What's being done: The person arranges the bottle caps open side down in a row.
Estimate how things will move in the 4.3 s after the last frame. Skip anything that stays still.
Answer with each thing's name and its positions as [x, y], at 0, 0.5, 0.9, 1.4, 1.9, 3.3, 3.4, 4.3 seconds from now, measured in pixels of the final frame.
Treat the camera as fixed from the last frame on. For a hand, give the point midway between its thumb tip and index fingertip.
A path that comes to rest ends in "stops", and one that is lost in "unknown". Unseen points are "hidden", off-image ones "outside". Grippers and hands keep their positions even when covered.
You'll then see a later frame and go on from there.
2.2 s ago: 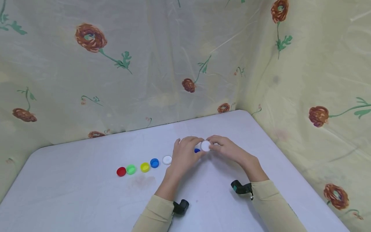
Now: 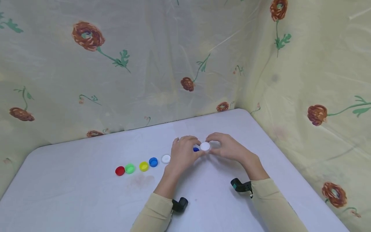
left hand: [206, 146] [207, 146] [208, 146] [207, 146] [206, 146] [202, 147] [201, 147] [198, 149]
right hand: [209, 145] [211, 145] [213, 145] [212, 145] [210, 146] [207, 146] [206, 147] [201, 149]

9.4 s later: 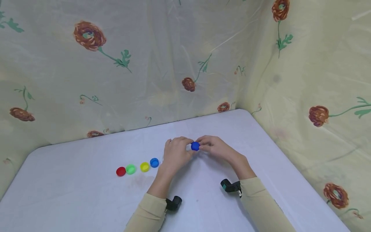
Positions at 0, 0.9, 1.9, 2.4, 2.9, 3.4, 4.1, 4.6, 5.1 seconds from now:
left hand: [199, 144] [198, 145] [198, 148] [198, 149] [199, 150] [198, 149] [195, 150] [192, 151] [189, 151]
right hand: [201, 145] [201, 145] [202, 147] [202, 149] [202, 149] [202, 149] [201, 148] [198, 149] [195, 150]

